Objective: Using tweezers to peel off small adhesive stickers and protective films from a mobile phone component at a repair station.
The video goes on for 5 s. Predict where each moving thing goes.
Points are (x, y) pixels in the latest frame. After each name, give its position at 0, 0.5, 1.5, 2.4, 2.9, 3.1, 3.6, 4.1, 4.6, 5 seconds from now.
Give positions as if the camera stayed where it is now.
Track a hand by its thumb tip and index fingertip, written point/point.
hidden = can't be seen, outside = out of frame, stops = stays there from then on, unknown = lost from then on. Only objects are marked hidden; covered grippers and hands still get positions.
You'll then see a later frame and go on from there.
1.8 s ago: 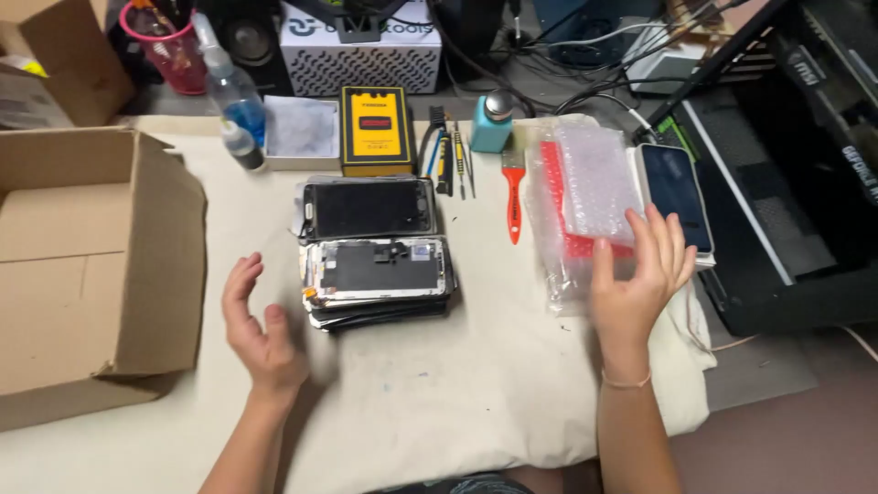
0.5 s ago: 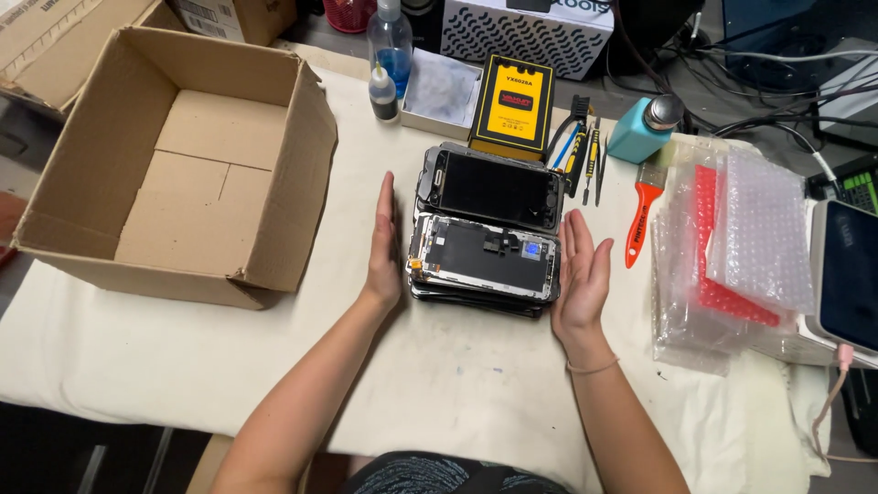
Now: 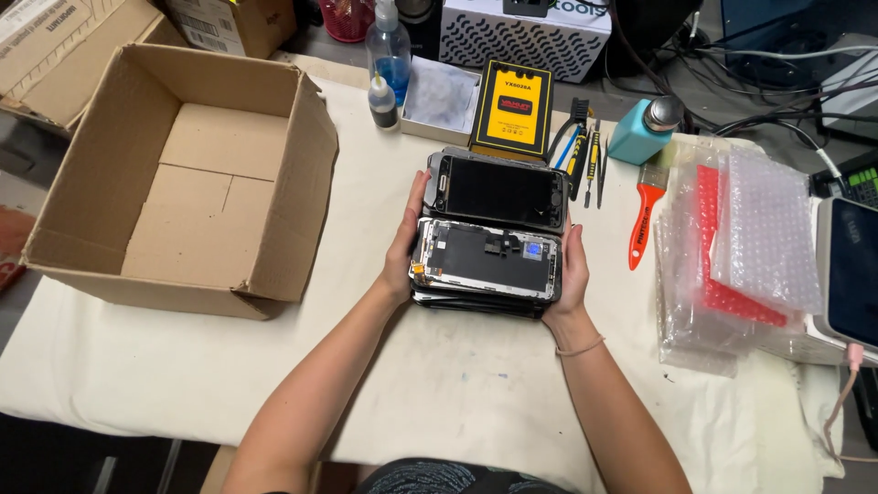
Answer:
phone screen assembly with black back and flex cables: (486, 259) (483, 240) (485, 261) (487, 247) (487, 237) (486, 229) (489, 224) (492, 224) (495, 220) (516, 218)
stacked pile of phone screens: (490, 233) (489, 218) (490, 234) (492, 224) (490, 215) (489, 208) (492, 203) (500, 201) stops
left hand: (409, 207)/(430, 170) (402, 181)/(431, 149) (444, 346)/(393, 235) (447, 302)/(418, 219) (441, 288)/(417, 212) (441, 280)/(418, 205) (441, 276)/(419, 199) (466, 253)/(435, 177) (477, 247)/(453, 173) (463, 219)/(463, 152)
right hand: (578, 228)/(558, 193) (575, 218)/(550, 191) (591, 285)/(572, 235) (495, 317)/(526, 243) (496, 308)/(528, 233) (493, 301)/(525, 227) (494, 291)/(534, 215) (536, 258)/(538, 230) (524, 260)/(532, 236) (539, 259)/(560, 242)

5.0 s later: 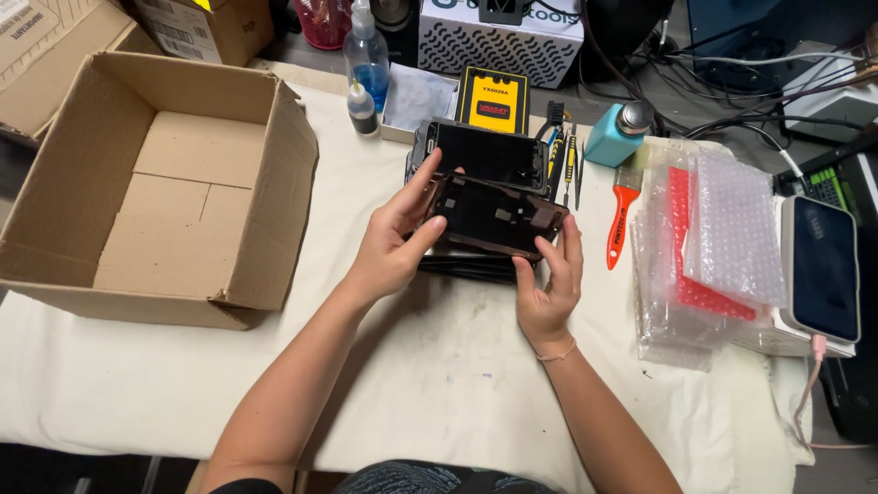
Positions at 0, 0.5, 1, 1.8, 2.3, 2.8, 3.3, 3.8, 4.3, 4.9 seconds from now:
phone screen assembly with black back and flex cables: (494, 217) (451, 340) (438, 343) (460, 355) (457, 354) (457, 350) (466, 344) (472, 349) (489, 357) (486, 350)
black tweezers: (579, 174) (579, 174) (579, 174) (581, 167) (593, 173) (587, 180) (590, 291) (559, 328) (503, 350) (528, 344)
yellow and black metal pry tool: (569, 163) (569, 163) (569, 163) (574, 164) (581, 167) (583, 164) (556, 232) stops
left hand: (441, 218)/(439, 151) (400, 343)/(409, 317) (429, 373)/(383, 386) (469, 344)/(454, 340) (448, 323)/(441, 318) (427, 399)/(443, 287) (440, 385)/(446, 289) (446, 374)/(444, 319) (497, 363)/(503, 342) (444, 351)/(439, 338)
right hand: (518, 257)/(538, 240) (582, 227)/(587, 212) (570, 188)/(571, 180) (570, 189)/(588, 187) (599, 192)/(602, 174) (582, 193)/(593, 190) (585, 299)/(588, 285) (544, 330)/(549, 322) (500, 357)/(495, 345) (527, 342)/(512, 331)

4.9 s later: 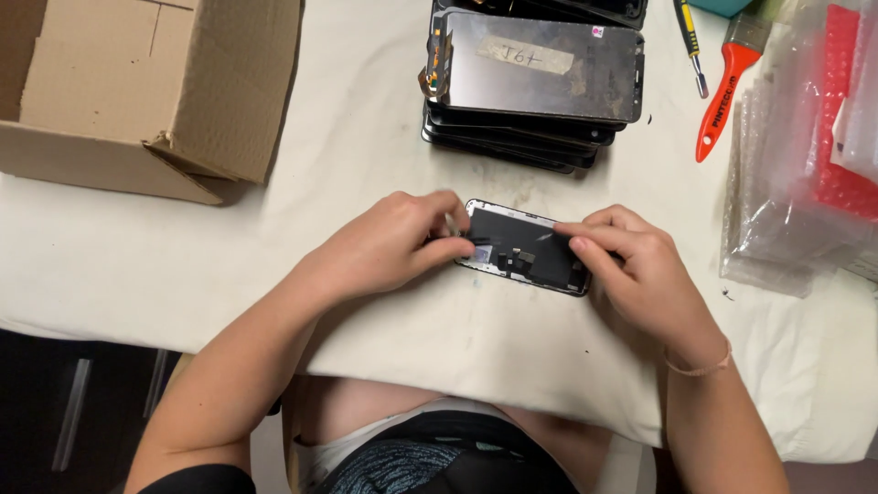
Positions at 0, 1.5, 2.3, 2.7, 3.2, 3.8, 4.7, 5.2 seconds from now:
black tweezers: (583, 244) (547, 264) (542, 264) (542, 266) (544, 265) (554, 261) (535, 258) (540, 259)
left hand: (470, 245)/(464, 231) (468, 250)/(455, 252) (471, 257)/(455, 259) (474, 261)/(458, 257) (471, 259)/(457, 256) (472, 253)/(453, 244) (473, 246)/(449, 227) (473, 245)/(447, 226)
right hand: (580, 241)/(560, 228) (527, 268)/(531, 264) (533, 266)/(532, 268) (536, 269)/(535, 271) (538, 270)/(535, 270) (545, 258)/(540, 248) (528, 247)/(519, 247) (530, 247)/(520, 247)

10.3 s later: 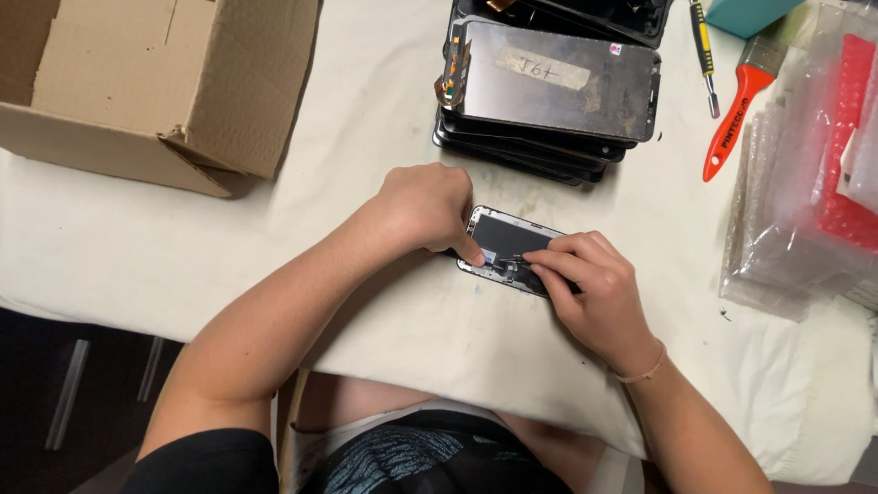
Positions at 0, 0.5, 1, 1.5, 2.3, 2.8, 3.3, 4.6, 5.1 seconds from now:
black tweezers: (551, 273) (548, 273) (547, 274) (548, 275) (553, 275) (549, 276) (542, 276) (591, 254) (597, 244)
right hand: (535, 261)/(529, 260) (533, 261)/(526, 261) (531, 263)/(525, 260) (535, 263)/(527, 262) (542, 261)/(534, 262) (536, 263)/(529, 262) (531, 265)/(523, 266) (575, 243)/(568, 232) (590, 235)/(583, 226)

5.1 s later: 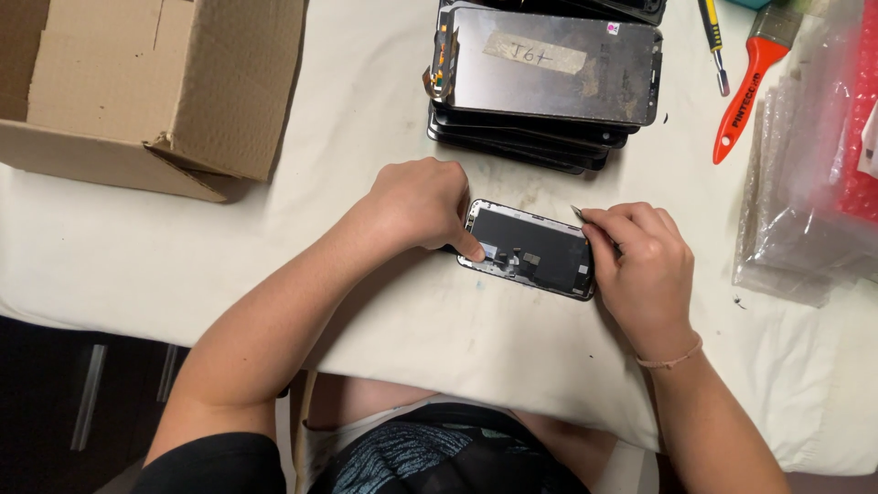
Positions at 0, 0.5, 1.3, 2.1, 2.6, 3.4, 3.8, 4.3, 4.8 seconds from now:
black tweezers: (601, 233) (607, 238) (544, 267) (545, 270) (547, 269) (541, 269) (622, 219) (622, 224) (557, 265)
right hand: (593, 225)/(586, 216) (599, 232)/(590, 225) (528, 256)/(519, 255) (530, 257)/(521, 256) (533, 257)/(524, 257) (528, 257)/(519, 258) (619, 209)/(615, 199) (614, 217)/(610, 206) (544, 252)/(536, 250)

